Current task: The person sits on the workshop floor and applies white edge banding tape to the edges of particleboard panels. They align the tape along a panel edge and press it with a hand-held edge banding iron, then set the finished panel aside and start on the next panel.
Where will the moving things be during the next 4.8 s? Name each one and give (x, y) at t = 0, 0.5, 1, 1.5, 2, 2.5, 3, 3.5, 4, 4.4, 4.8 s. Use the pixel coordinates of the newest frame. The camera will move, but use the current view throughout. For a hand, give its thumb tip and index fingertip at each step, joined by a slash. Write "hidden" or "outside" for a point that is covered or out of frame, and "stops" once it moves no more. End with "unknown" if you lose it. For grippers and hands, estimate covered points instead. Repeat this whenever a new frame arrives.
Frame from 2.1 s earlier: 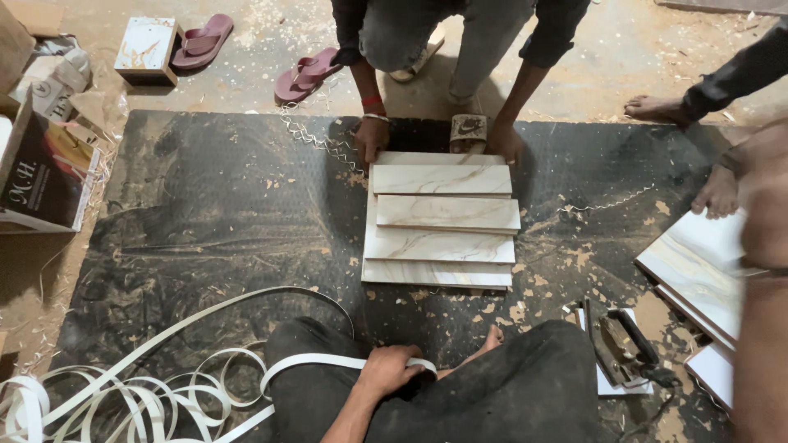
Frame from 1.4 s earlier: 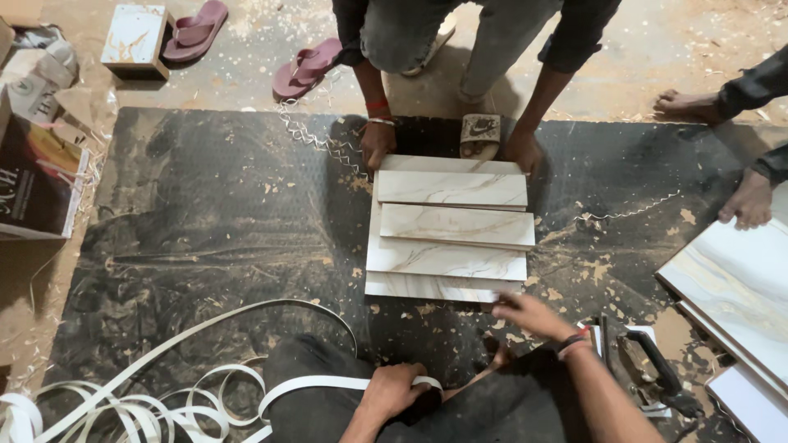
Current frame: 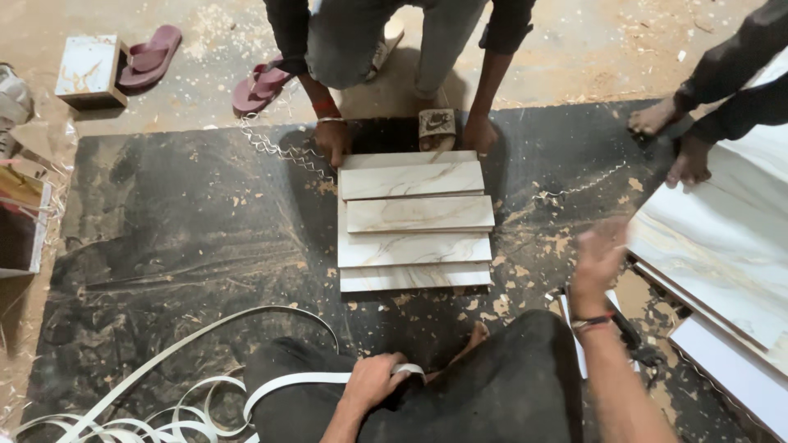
left hand: (407, 372)/(402, 363) (407, 374)/(403, 363) (407, 371)/(403, 360) (410, 369)/(405, 358) (406, 355)/(400, 350) (407, 355)/(400, 352) (407, 363)/(401, 353) stops
right hand: (577, 235)/(619, 212) (508, 302)/(519, 277) (526, 231)/(535, 217) (472, 234)/(470, 237) (461, 342)/(472, 329) (459, 342)/(465, 324) (457, 344)/(463, 324) (454, 306)/(462, 273) (455, 333)/(459, 299) (458, 342)/(461, 320) (458, 344)/(465, 328)

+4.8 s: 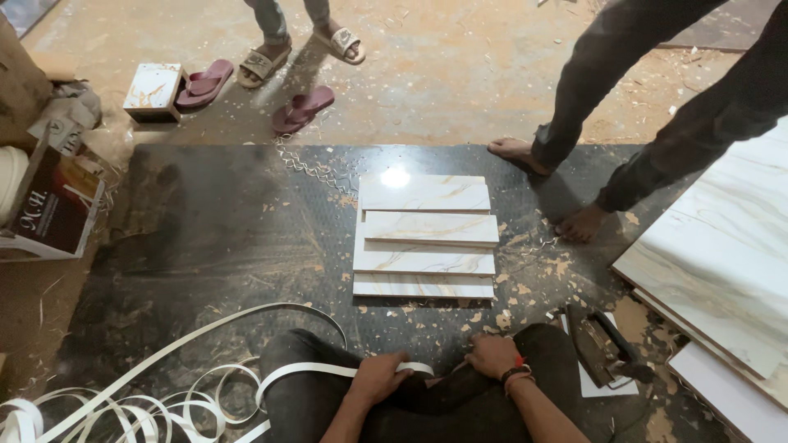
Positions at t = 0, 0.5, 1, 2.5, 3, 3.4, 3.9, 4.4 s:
white edge banding tape: (320, 367) (320, 367) (320, 371) (316, 371) (257, 392) outside (127, 372) (267, 300)
white laminated particleboard panel: hidden hidden hidden (416, 199) (416, 199) (429, 202) (426, 218) (425, 271)
left hand: (413, 370)/(407, 360) (413, 370)/(406, 360) (413, 373)/(406, 364) (413, 373)/(408, 362) (327, 363)/(321, 348) (136, 376)/(140, 353) (211, 342)/(219, 329) (246, 294)/(254, 281)
right hand: (462, 355)/(469, 341) (462, 353)/(467, 337) (461, 356)/(472, 345) (462, 357)/(471, 345) (457, 299)/(467, 275) (455, 284)/(453, 239) (454, 289)/(441, 262) (528, 299)/(515, 282)

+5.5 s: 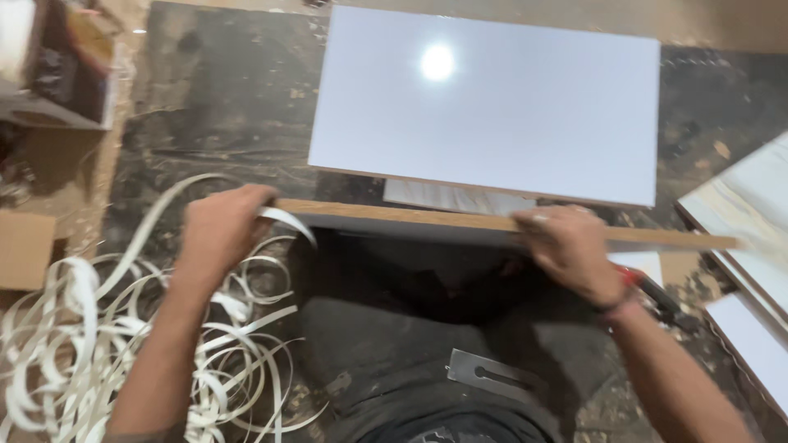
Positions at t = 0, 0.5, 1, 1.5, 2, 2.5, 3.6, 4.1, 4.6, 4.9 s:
white edge banding tape: (273, 214) (455, 215) (467, 227) (397, 227) (405, 231) (455, 231) (461, 231) (445, 230) (420, 231) (397, 248)
white laminated particleboard panel: (474, 229) (466, 229) (476, 235) (413, 233) (455, 235) (520, 236) (515, 240) (460, 238) (450, 233) (437, 229)
metal iron with black handle: (643, 299) (643, 299) (643, 299) (643, 299) (643, 299) (643, 299) (743, 328) (744, 269) (673, 240) (628, 231)
left hand: (272, 217)/(274, 198) (455, 223)/(429, 210) (417, 235)/(409, 211) (216, 218)/(205, 178) (486, 265)/(498, 215) (651, 241)/(656, 236) (661, 244)/(655, 240) (663, 241)/(657, 238) (575, 229)/(581, 228) (523, 228)/(521, 209)
right hand: (519, 231)/(517, 213) (503, 244)/(511, 191) (559, 238)/(553, 222) (667, 247)/(666, 227) (671, 248)/(676, 228) (765, 228)/(766, 209) outside/(783, 295) outside (701, 192)/(712, 180) (646, 184)/(660, 178)

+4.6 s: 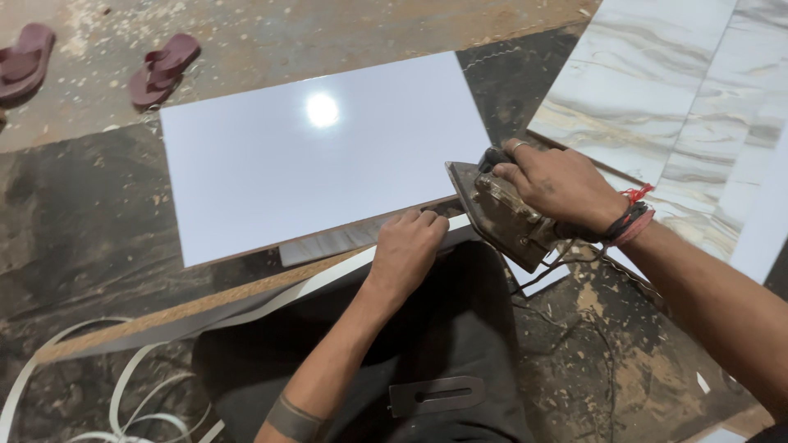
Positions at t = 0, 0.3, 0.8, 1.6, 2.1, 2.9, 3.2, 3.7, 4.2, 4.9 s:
white edge banding tape: (295, 293) (272, 321) (268, 276) (259, 283) (261, 284) (295, 273) (255, 283) (247, 285) (308, 268) (298, 272)
white laminated particleboard panel: (277, 298) (267, 298) (270, 289) (258, 298) (261, 297) (302, 283) (271, 297) (263, 298) (311, 280) (302, 287)
metal iron with black handle: (505, 212) (462, 221) (413, 238) (453, 222) (555, 196) (338, 269) (295, 279) (284, 281) (401, 247) (599, 256)
left hand: (432, 233)/(435, 230) (381, 252)/(375, 236) (90, 328)/(95, 313) (343, 264)/(343, 256) (347, 268)/(346, 251) (271, 289)/(262, 279) (234, 301)/(220, 285) (233, 297)/(221, 282) (228, 300)/(219, 286) (224, 303)/(215, 288)
right hand: (501, 168)/(511, 153) (456, 178)/(470, 167) (404, 194)/(423, 181) (454, 180)/(466, 164) (560, 147)/(572, 143) (319, 233)/(338, 210) (267, 242)/(291, 222) (254, 244)/(281, 227) (393, 208)/(409, 188) (611, 222)/(610, 220)

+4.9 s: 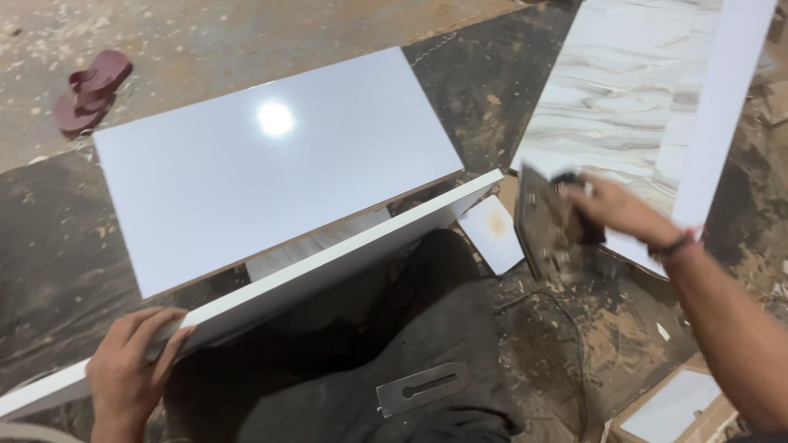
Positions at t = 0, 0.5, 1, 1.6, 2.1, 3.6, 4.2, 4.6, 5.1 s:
white edge banding tape: (265, 285) (282, 291) (276, 304) (241, 304) (281, 284) (276, 293) (305, 279) (269, 299) (270, 298)
white laminated particleboard panel: (271, 300) (285, 299) (276, 307) (271, 292) (282, 288) (277, 294) (272, 299) stops
metal iron with black handle: (557, 228) (553, 305) (496, 239) stops
left hand: (188, 329)/(175, 314) (172, 358)/(159, 342) (182, 358)/(166, 343) (191, 337)/(175, 321) (211, 338)/(184, 306) (227, 331)/(189, 304) (226, 339)/(198, 315) (221, 337)/(189, 326) (257, 326)/(236, 270)
right hand: (563, 194)/(563, 192) (545, 272)/(549, 270) (511, 147)/(499, 151) (239, 290)/(228, 255) (438, 202)/(420, 163) (316, 240)/(312, 231) (226, 350)/(197, 296) (437, 193)/(422, 168) (510, 184)/(507, 166)

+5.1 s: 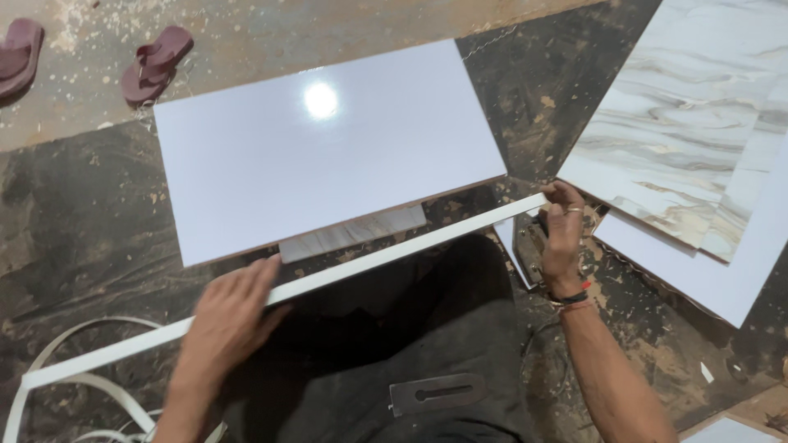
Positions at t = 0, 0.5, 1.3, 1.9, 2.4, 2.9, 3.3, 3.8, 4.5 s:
white edge banding tape: (302, 285) (297, 277) (298, 282) (492, 190) (474, 198) (457, 207) (402, 231) (467, 199) (467, 202)
white laminated particleboard panel: (302, 288) (325, 276) (309, 281) (497, 199) (478, 207) (467, 216) (460, 216) (468, 212) (473, 210)
metal iron with black handle: (533, 246) (533, 246) (533, 246) (543, 245) (549, 259) (525, 219) (435, 225) (305, 276) (261, 299)
left hand: (287, 310)/(273, 254) (378, 262)/(378, 224) (219, 324)/(178, 320) (395, 251)/(373, 231) (345, 265)/(331, 251) (349, 262)/(336, 252) (350, 262)/(338, 252) (287, 289)/(271, 278) (285, 274)/(287, 274)
right hand: (560, 198)/(558, 177) (450, 205)/(445, 179) (296, 251)/(297, 215) (544, 224)/(558, 214) (546, 231)/(548, 222) (551, 159)/(547, 165) (437, 163)/(446, 166) (297, 211)/(325, 210) (269, 221)/(295, 219)

